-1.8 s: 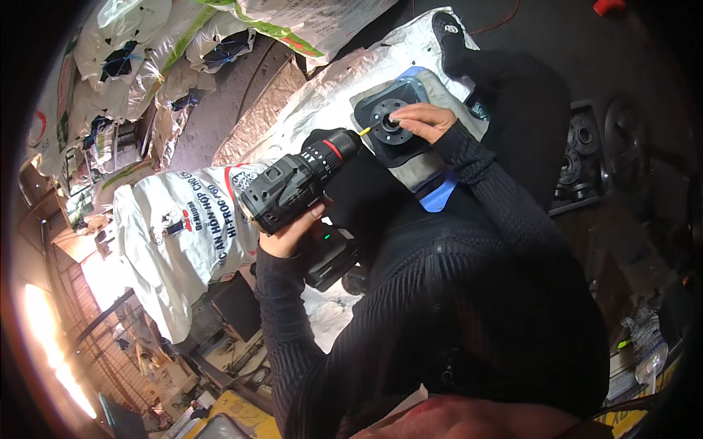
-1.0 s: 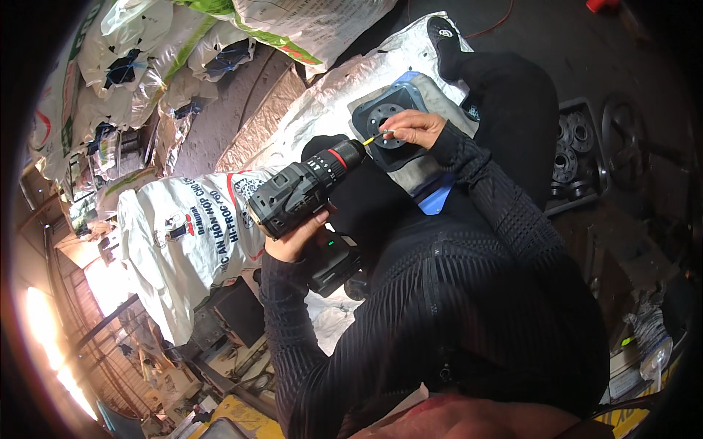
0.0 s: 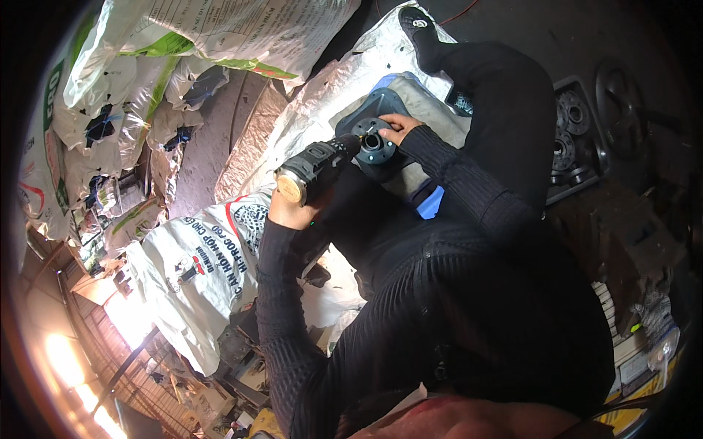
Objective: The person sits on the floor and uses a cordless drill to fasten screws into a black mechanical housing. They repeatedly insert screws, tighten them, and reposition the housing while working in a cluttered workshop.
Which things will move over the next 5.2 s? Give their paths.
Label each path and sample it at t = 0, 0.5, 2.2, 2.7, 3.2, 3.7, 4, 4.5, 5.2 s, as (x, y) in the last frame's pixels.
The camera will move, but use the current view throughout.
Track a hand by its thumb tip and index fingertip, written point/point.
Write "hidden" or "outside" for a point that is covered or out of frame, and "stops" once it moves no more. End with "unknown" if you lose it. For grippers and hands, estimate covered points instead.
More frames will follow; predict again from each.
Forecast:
cordless drill: (314, 167) (322, 148) (378, 255) stops
black square housing with flange: (375, 136) (374, 134) (297, 268) hidden hidden hidden hidden hidden hidden
black square housing: hidden hidden hidden hidden hidden (133, 315) (358, 129) (381, 143) (368, 149)
round flange with holes: hidden hidden hidden hidden (562, 111) (555, 63) (449, 62) (388, 130) (374, 149)
small black screw tray: (461, 103) (461, 103) (461, 103) (461, 103) (461, 103) (461, 103) (461, 103) (461, 103) (475, 97)
left hand: (319, 189)/(323, 169) (324, 183)/(314, 153) (302, 280)/(295, 281) (258, 277)/(247, 272) (278, 278)/(264, 271) (210, 275)/(188, 271) (298, 130)/(296, 119) (338, 151)/(330, 142) (333, 194)/(332, 183)
right hand: (381, 133)/(383, 118) (380, 138)/(374, 124) (296, 226)/(282, 212) (542, 99)/(549, 86) (551, 126)/(561, 114) (573, 59)/(564, 47) (472, 65)/(450, 48) (395, 152)/(379, 147) (483, 82)/(476, 70)

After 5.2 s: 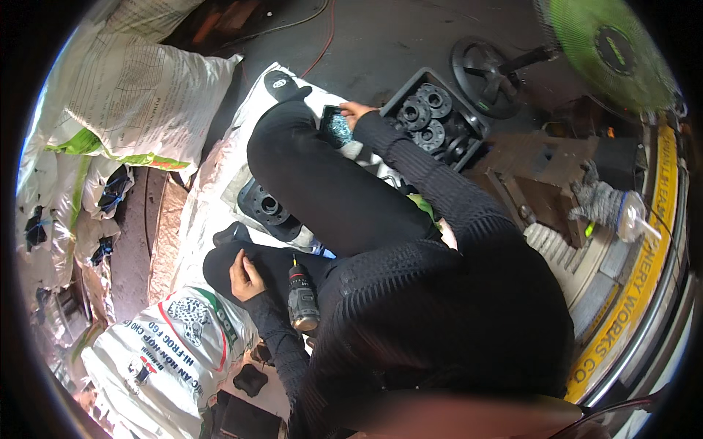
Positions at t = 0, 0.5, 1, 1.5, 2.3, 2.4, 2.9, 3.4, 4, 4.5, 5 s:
cordless drill: (302, 302) (302, 302) (302, 302) (302, 302) (302, 302) (302, 302) (302, 302) (302, 302) (266, 312) (268, 306) (288, 298)
handful of silver screws: hidden hidden hidden hidden (296, 175) (281, 202) (268, 239) (285, 233) stops
left hand: (244, 260)/(240, 251) (249, 262)/(244, 253) (249, 260)/(246, 251) (249, 260)/(246, 252) (281, 216)/(263, 199) (274, 222)/(257, 211) (264, 253)/(258, 253) (259, 267)/(251, 261) (282, 318)/(250, 297) (279, 308)/(250, 288) (290, 307)/(259, 283)
right hand: (345, 113)/(336, 104) (340, 134)/(340, 124) (335, 127)/(338, 121) (339, 126)/(336, 127) (280, 128)/(293, 151) (260, 156)/(267, 180) (246, 223)/(240, 238) (272, 223)/(256, 225) (276, 211)/(270, 215) (266, 212)/(260, 219) (269, 213)/(263, 224)

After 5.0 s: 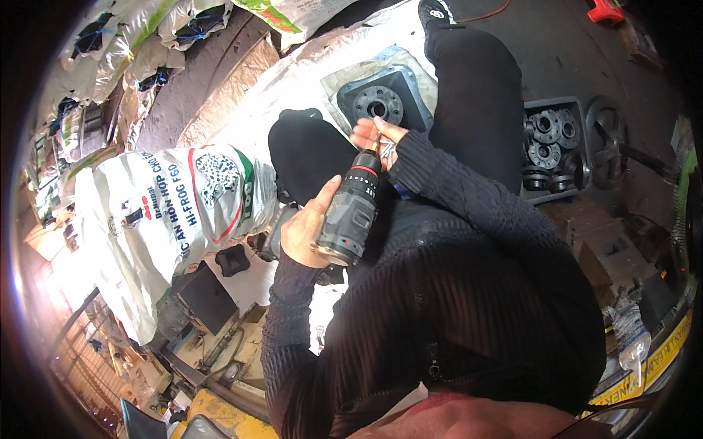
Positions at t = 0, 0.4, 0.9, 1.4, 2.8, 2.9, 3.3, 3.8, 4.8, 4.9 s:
cordless drill: (351, 213) (302, 155) (296, 132) (298, 123) (313, 117) (313, 121) (284, 145) (330, 175) (307, 194) (307, 199)
handful of silver screws: (386, 148) hidden hidden hidden hidden hidden (426, 125) (405, 133) (401, 156) (402, 156)
left hand: (345, 223)/(331, 181) (314, 174)/(310, 152) (303, 161)/(302, 136) (304, 157)/(300, 129) (322, 149)/(316, 125) (317, 154)/(312, 129) (302, 169)/(309, 126) (345, 196)/(338, 151) (324, 219)/(315, 174) (323, 222)/(314, 177)
right hand: (377, 119)/(362, 126) (421, 104)/(412, 110) (383, 104)/(389, 114) (381, 99)/(386, 112) (383, 108)/(396, 115) (382, 110)/(396, 116) (417, 97)/(404, 102) (407, 124)/(386, 104) (386, 136)/(384, 136) (384, 140)/(385, 139)

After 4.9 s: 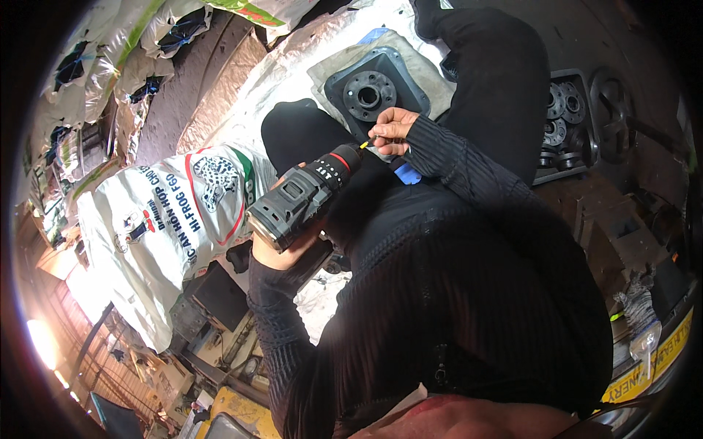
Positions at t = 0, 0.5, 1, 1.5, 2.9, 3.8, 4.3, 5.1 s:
cordless drill: (300, 199) (319, 192) (308, 185) (334, 209) (325, 98) (324, 103) (329, 174) (334, 182)
black square housing: (375, 94) (375, 94) (375, 94) (375, 94) (369, 78) (368, 77) (371, 89) (371, 89)
handful of silver screws: (397, 143) (401, 143) (405, 143) hidden hidden hidden (412, 106) (400, 123)
left hand: (320, 219)/(306, 174) (333, 210)/(324, 168) (325, 205)/(313, 158) (331, 221)/(321, 173) (321, 130)/(323, 89) (318, 137)/(319, 100) (345, 196)/(336, 159) (334, 195)/(330, 158)
right hand: (376, 128)/(378, 127) (381, 130)/(380, 132) (385, 123)/(379, 129) (380, 131)/(376, 136) (382, 75)/(382, 90) (382, 75)/(383, 90) (411, 95)/(397, 74) (390, 104)/(375, 93)

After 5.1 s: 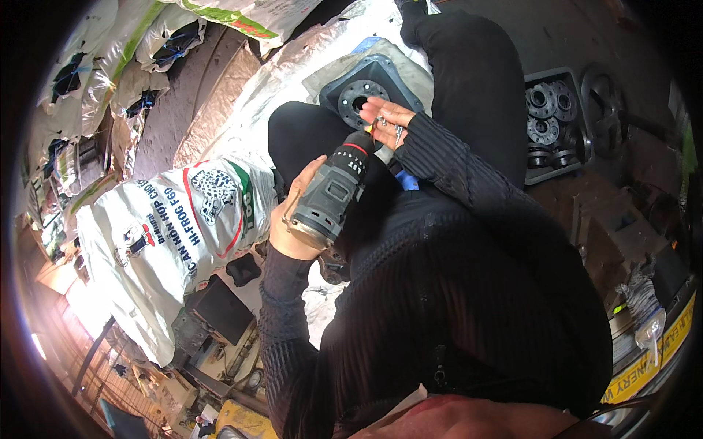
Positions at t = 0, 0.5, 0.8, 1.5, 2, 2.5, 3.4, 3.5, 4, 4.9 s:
cordless drill: (333, 191) (324, 193) (344, 198) (342, 149) (351, 143) (326, 144) (332, 180) (331, 179) (353, 187) (321, 156)
handful of silver screws: (395, 131) (397, 138) (398, 139) (411, 110) (411, 100) (401, 106) (388, 122) (387, 119) hidden hidden
left hand: (333, 205)/(328, 167) (323, 200)/(328, 166) (337, 211)/(328, 166) (333, 177)/(331, 145) (344, 165)/(347, 115) (351, 170)/(335, 143) (345, 194)/(336, 159) (344, 192)/(336, 159) (347, 202)/(333, 154) (320, 186)/(313, 143)
right hand: (385, 112)/(370, 101) (380, 114)/(366, 107) (384, 116)/(371, 110) (408, 93)/(401, 86) (411, 82)/(405, 78) (401, 89)/(392, 82) (381, 95)/(372, 92) (380, 95)/(373, 89) (378, 97)/(368, 92) (372, 86)/(382, 96)

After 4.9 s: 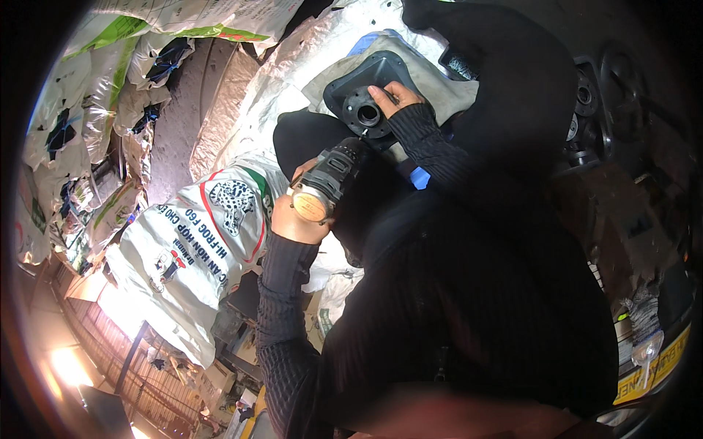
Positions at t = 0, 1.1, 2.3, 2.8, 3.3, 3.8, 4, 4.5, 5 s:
cordless drill: (327, 182) (374, 228) (371, 250) (238, 243) hidden hidden hidden hidden hidden
round flange with holes: (368, 113) (368, 98) hidden hidden hidden hidden hidden hidden hidden
left hand: (330, 211)/(318, 171) (373, 247)/(361, 213) (369, 266)/(350, 247) (249, 244)/(247, 237) (250, 132)/(246, 129) outside outside outside outside
right hand: (373, 93)/(386, 99) (377, 71)/(390, 89) (568, 55)/(551, 51) (587, 75)/(581, 74) (597, 105)/(602, 105) (604, 136)/(608, 135) (608, 132)/(613, 132) (610, 131)/(616, 132) (593, 97)/(603, 96)

